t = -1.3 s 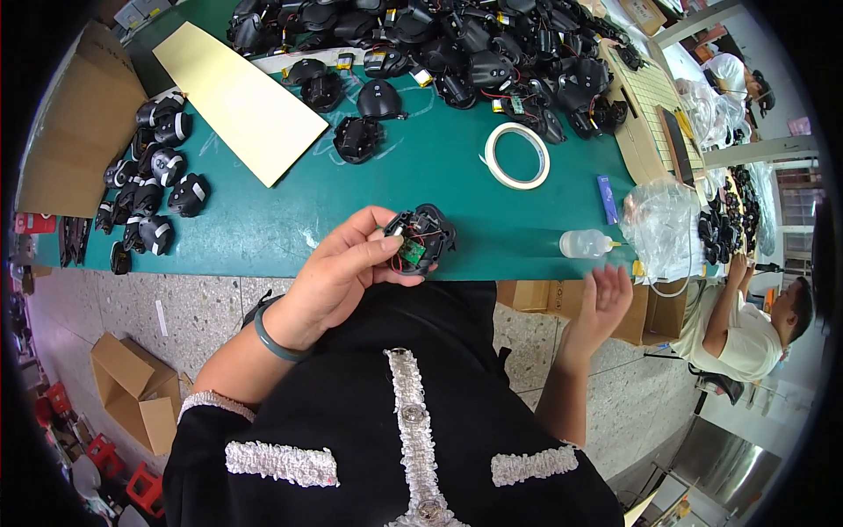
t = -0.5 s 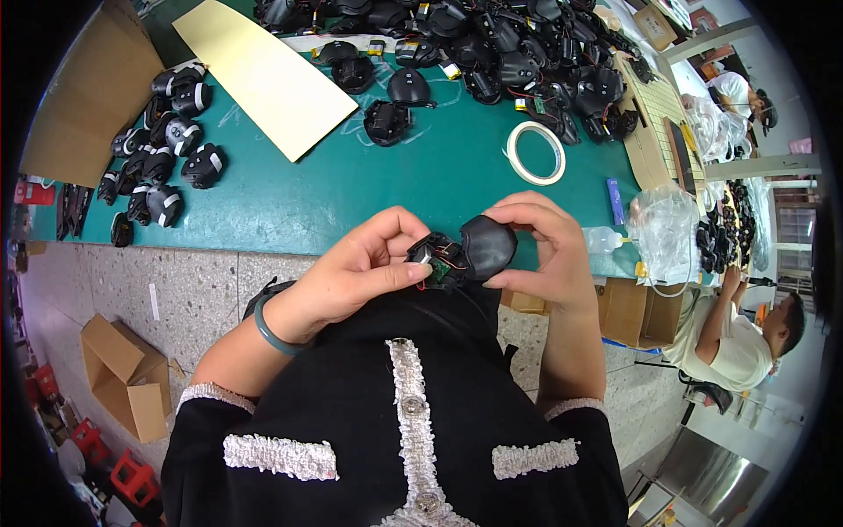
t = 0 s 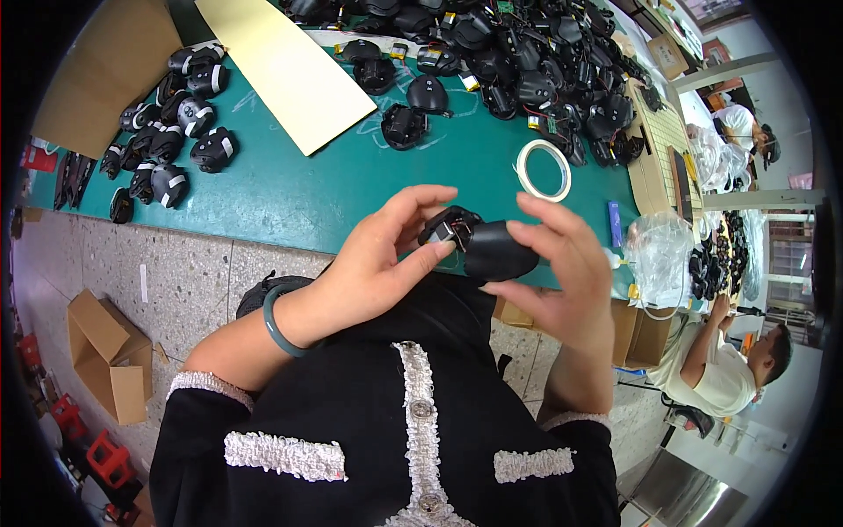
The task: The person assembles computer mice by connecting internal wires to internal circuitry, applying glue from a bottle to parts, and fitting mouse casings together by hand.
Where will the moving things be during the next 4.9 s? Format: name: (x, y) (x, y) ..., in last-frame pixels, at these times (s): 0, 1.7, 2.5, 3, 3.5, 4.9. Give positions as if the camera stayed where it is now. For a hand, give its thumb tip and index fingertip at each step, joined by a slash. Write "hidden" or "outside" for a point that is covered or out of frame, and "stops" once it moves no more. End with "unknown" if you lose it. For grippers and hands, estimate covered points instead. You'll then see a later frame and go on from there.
black mouse with wired casing halves: (479, 245) (482, 256) (477, 268) (476, 271) (478, 265) (468, 261)
left hand: (448, 252)/(456, 208) (449, 282)/(478, 207) (450, 300)/(478, 224) (449, 307)/(475, 231) (455, 298)/(475, 221) (452, 291)/(467, 218)
right hand: (493, 285)/(515, 227) (464, 297)/(517, 237) (460, 307)/(509, 241) (457, 311)/(504, 240) (461, 305)/(502, 235) (456, 299)/(482, 235)

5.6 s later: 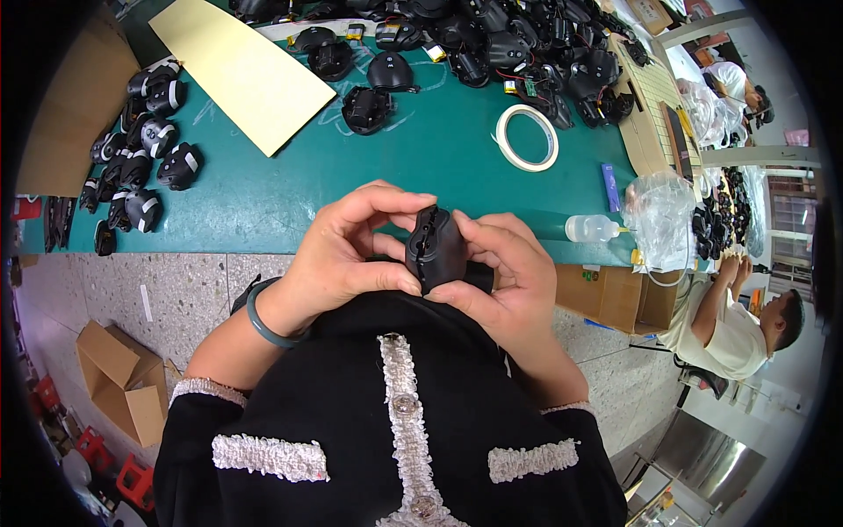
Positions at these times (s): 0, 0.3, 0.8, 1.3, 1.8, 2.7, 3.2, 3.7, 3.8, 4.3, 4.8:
black mouse with wired casing halves: (436, 249) (437, 249) (429, 251) (430, 257) (434, 254) (427, 259) (411, 240) (411, 247) (403, 233) (439, 236) (443, 244)
left hand: (419, 289)/(431, 199) (421, 285)/(435, 201) (436, 282)/(444, 198) (393, 212)/(452, 212) (407, 228)/(448, 209) (413, 274)/(435, 211) (411, 261)/(424, 199) (402, 251)/(419, 195) (408, 241)/(420, 191) (421, 272)/(436, 187) (422, 283)/(440, 195)
right hand: (431, 294)/(456, 215) (427, 293)/(455, 217) (417, 273)/(450, 240) (413, 286)/(450, 256) (415, 279)/(453, 243) (414, 299)/(462, 252) (416, 268)/(447, 216) (405, 277)/(442, 232) (414, 269)/(428, 233) (441, 269)/(465, 207) (449, 280)/(470, 218)

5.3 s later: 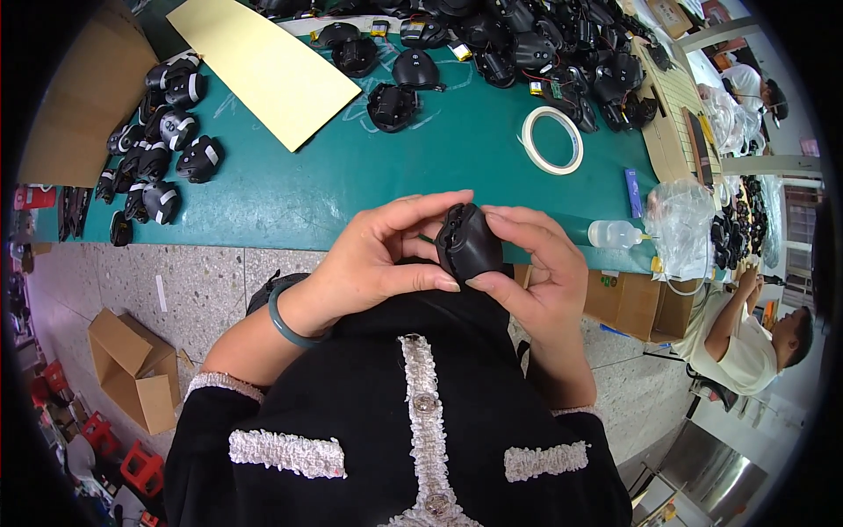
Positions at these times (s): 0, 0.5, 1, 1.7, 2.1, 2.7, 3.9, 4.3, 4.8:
black mouse with wired casing halves: (469, 242) (468, 241) (465, 243) (461, 249) (460, 245) (470, 248) (416, 214) (429, 206) (373, 205)
roll of white masking tape: (552, 141) (552, 141) (552, 141) (552, 141) (552, 141) (552, 141) (552, 141) (552, 141) (505, 169)
left hand: (452, 282)/(466, 193) (452, 286)/(462, 195) (449, 283)/(463, 199) (443, 292)/(463, 196) (445, 288)/(460, 197) (453, 295)/(466, 198) (405, 218)/(416, 179) (403, 188)/(419, 175) (365, 191)/(375, 167)
right hand: (469, 279)/(493, 221) (472, 276)/(489, 220) (469, 277)/(484, 222) (469, 285)/(485, 229) (467, 281)/(480, 226) (473, 285)/(490, 223) (412, 228)/(426, 188) (441, 206)/(457, 179) (482, 193)/(493, 177)

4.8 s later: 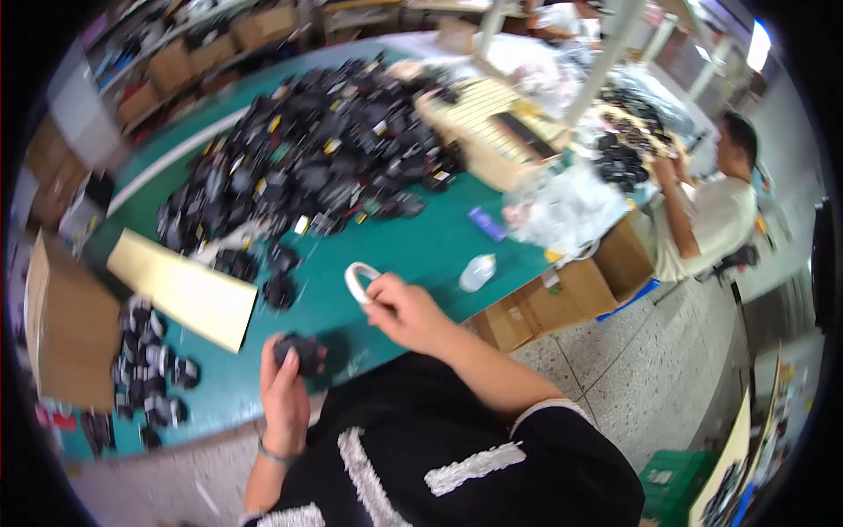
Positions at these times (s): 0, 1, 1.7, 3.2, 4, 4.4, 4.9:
black mouse with wired casing halves: (300, 356) (323, 345) (323, 341) (288, 350) (319, 354) (315, 362) (315, 383)
roll of white masking tape: (365, 286) (351, 336) (343, 345) (369, 346) (363, 354) (361, 349) (358, 361)
left hand: (289, 350)/(290, 331) (332, 350)/(312, 324) (334, 348)/(310, 320) (285, 349)/(282, 335) (327, 353)/(311, 336) (314, 359)/(312, 343) (306, 386)/(319, 361)
right hand: (369, 309)/(370, 294) (366, 352)/(343, 313) (353, 359)/(331, 304) (350, 351)/(349, 345) (347, 354)/(348, 350) (347, 352)/(346, 349) (352, 370)/(345, 367)

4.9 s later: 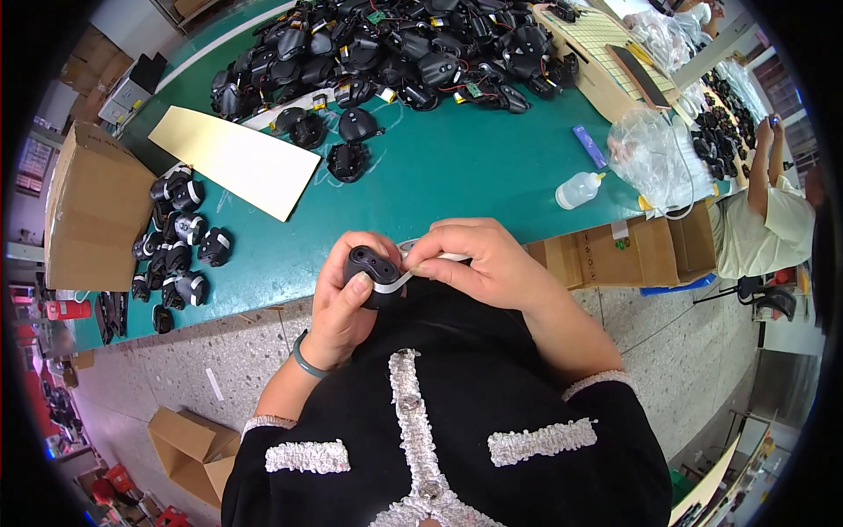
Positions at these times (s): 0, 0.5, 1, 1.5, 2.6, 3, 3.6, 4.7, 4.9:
black mouse with wired casing halves: (374, 275) (378, 278) (373, 278) (392, 282) (389, 244) (388, 253) (390, 262) (379, 268) (386, 308)
roll of white masking tape: (437, 256) (423, 250) (431, 253) (439, 217) (432, 256) (434, 255) (434, 259) (438, 243) (476, 182)
left hand: (363, 277)/(382, 251) (386, 293)/(384, 256) (395, 297)/(361, 253) (357, 261)/(403, 233) (381, 246)/(378, 233) (394, 260)/(380, 238) (422, 275)/(387, 242) (391, 277)/(389, 258) (413, 331)/(392, 289)
right hand: (419, 268)/(412, 263) (410, 266)/(413, 258) (413, 297)/(429, 251) (428, 284)/(429, 216) (421, 259)/(410, 210) (413, 259)/(409, 217) (421, 272)/(407, 228) (424, 244)/(422, 238) (455, 186)/(459, 183)

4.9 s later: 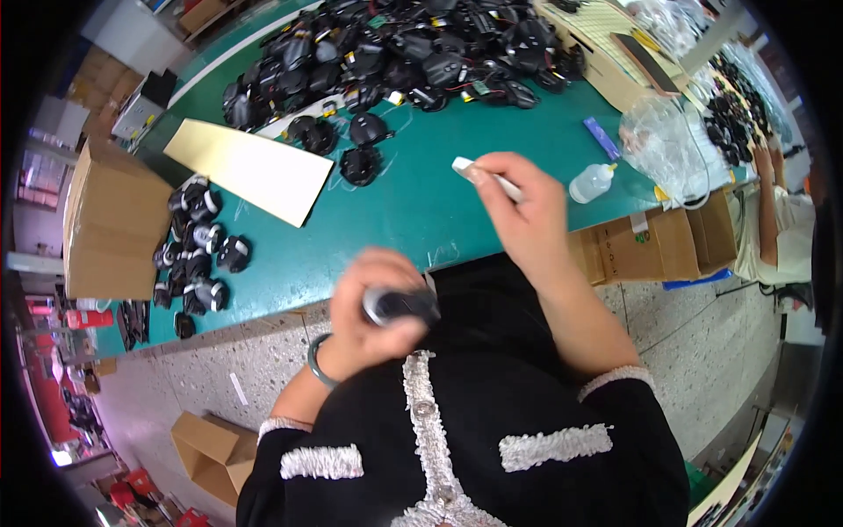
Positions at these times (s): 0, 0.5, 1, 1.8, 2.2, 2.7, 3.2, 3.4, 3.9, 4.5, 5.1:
black mouse with wired casing halves: (400, 307) (380, 287) (401, 265) (173, 247) (184, 219) stops
roll of white masking tape: (489, 179) (421, 256) (421, 243) (489, 156) (523, 141) (507, 133) stops
open black mouse with dangling battery: (315, 134) (315, 134) (315, 134) (315, 134) (315, 134) (308, 124) (443, 227) (447, 233) (436, 239) stops
left hand: (428, 330)/(407, 288) (407, 302)/(369, 262) (402, 289)/(385, 227) (178, 239)/(165, 238) (273, 162)/(266, 128) (295, 112)/(300, 101) (436, 223)/(413, 190) (442, 255)/(421, 204) (430, 261)/(411, 226) (424, 263)/(416, 226) (422, 261)/(412, 221)
right hand: (468, 185)/(473, 181) (415, 298)/(427, 257) (414, 278)/(425, 232) (476, 174)/(462, 157) (502, 163)/(500, 117) (482, 162)/(484, 128) (456, 214)/(461, 197) (471, 217)/(482, 199) (477, 260)/(470, 230) (470, 260)/(472, 247) (484, 231)/(474, 214)

